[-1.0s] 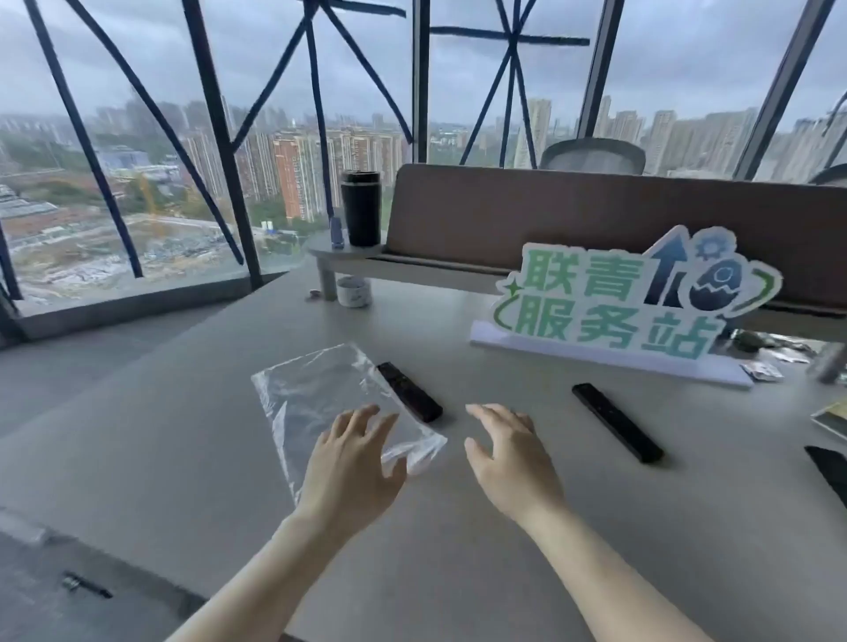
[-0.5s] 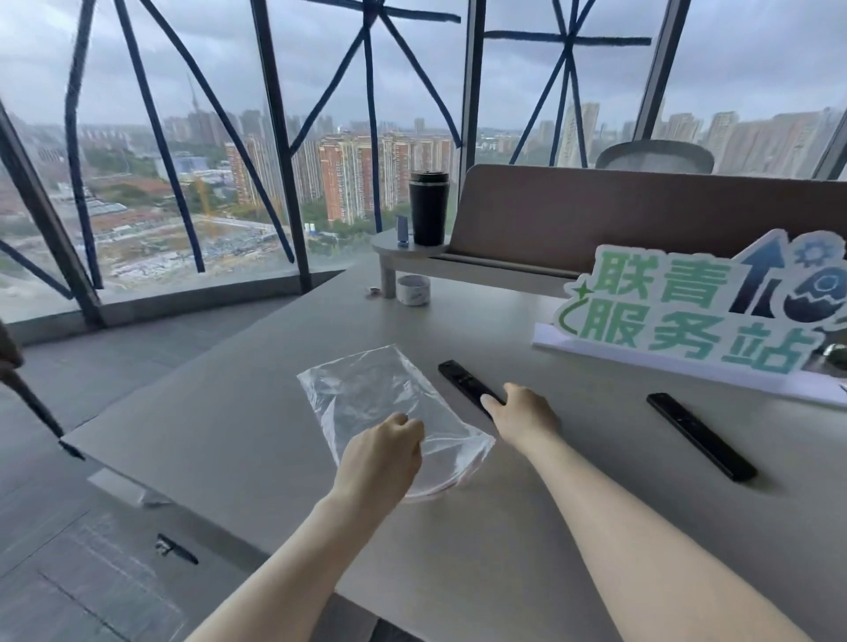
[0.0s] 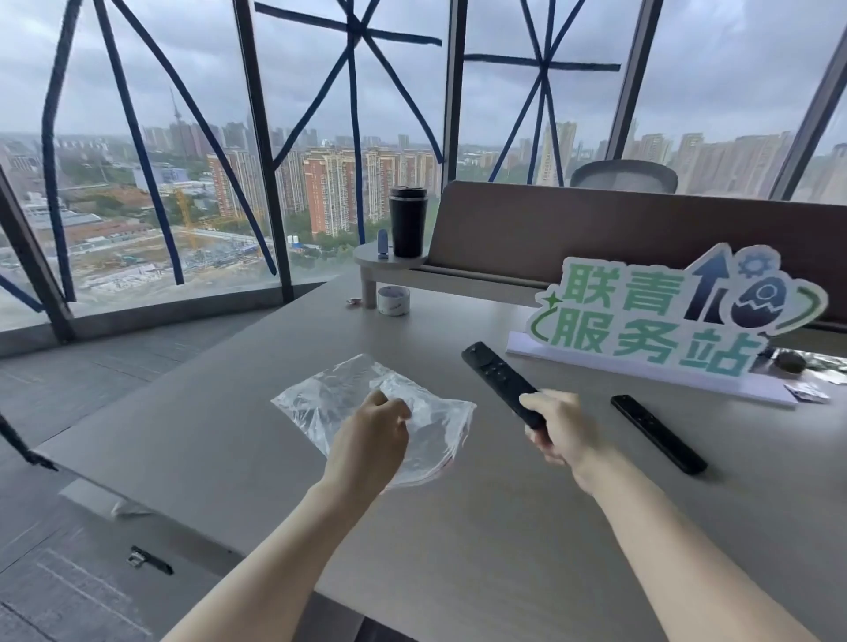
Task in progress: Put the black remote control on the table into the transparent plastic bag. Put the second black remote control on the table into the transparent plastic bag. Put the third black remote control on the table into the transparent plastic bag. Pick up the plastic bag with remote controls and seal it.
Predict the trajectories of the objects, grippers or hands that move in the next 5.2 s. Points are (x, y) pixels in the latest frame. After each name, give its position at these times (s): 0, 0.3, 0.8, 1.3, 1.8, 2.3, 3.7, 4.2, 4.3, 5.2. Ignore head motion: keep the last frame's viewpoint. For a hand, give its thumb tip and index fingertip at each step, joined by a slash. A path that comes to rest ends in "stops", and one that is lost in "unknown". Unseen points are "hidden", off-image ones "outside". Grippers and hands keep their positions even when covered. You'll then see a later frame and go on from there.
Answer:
transparent plastic zip bag: (377, 417) (454, 415) (549, 455) (547, 454) (594, 456) (608, 479) (606, 490) (586, 473) (603, 482) (745, 504)
black remote control: (506, 387) (577, 477) (573, 502) (575, 492) hidden hidden hidden hidden hidden hidden
black remote control: (658, 434) (658, 434) (658, 434) (668, 433) (778, 524) (671, 505) hidden hidden hidden hidden
black remote control: outside outside outside outside outside outside (608, 482) hidden hidden hidden
left hand: (396, 419)/(407, 417) (491, 412)/(503, 409) (568, 428)/(579, 433) (557, 426)/(561, 443) (684, 415)/(687, 417) (689, 461)/(691, 465) (667, 470)/(669, 501) (541, 498)/(562, 480) (536, 447)/(549, 429) (631, 333)/(627, 337)
right hand: (523, 403)/(523, 420) (601, 481)/(625, 503) (737, 485)/(713, 483) (676, 460)/(690, 470) outside outside (739, 514)/(717, 524) (716, 509)/(679, 491) (726, 486)/(690, 474) outside

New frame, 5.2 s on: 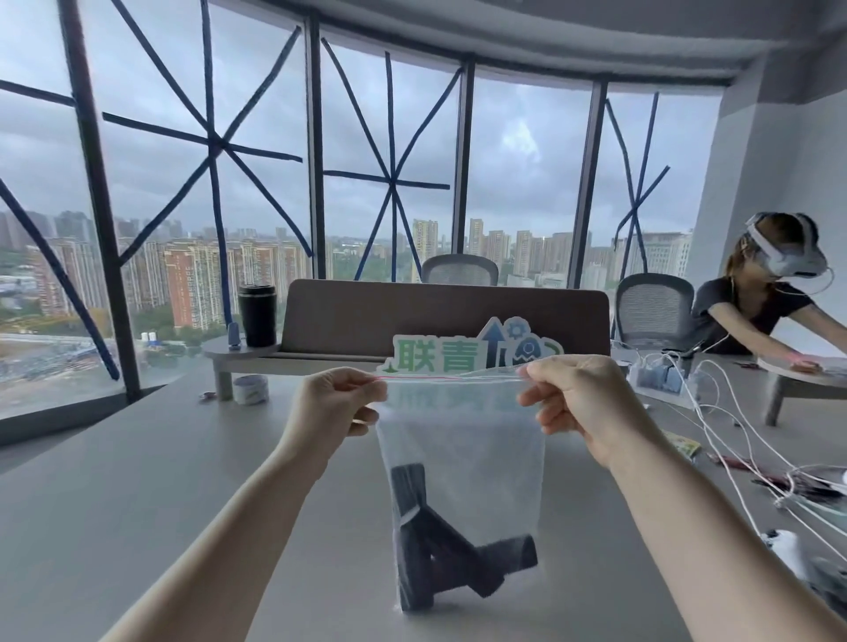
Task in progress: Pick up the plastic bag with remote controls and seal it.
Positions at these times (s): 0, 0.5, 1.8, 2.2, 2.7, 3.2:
transparent plastic zip bag: (461, 487) (491, 498) (426, 474) (416, 477) (382, 472) (274, 378)
left hand: (383, 385)/(383, 388) (444, 387)/(447, 391) (359, 367)/(370, 368) (343, 358)/(353, 356) (307, 353)/(312, 357) (210, 342)/(215, 335)
right hand: (531, 371)/(518, 379) (456, 379)/(466, 386) (496, 388)/(512, 408) (496, 375)/(517, 397) (446, 363)/(480, 384) (316, 338)/(319, 350)

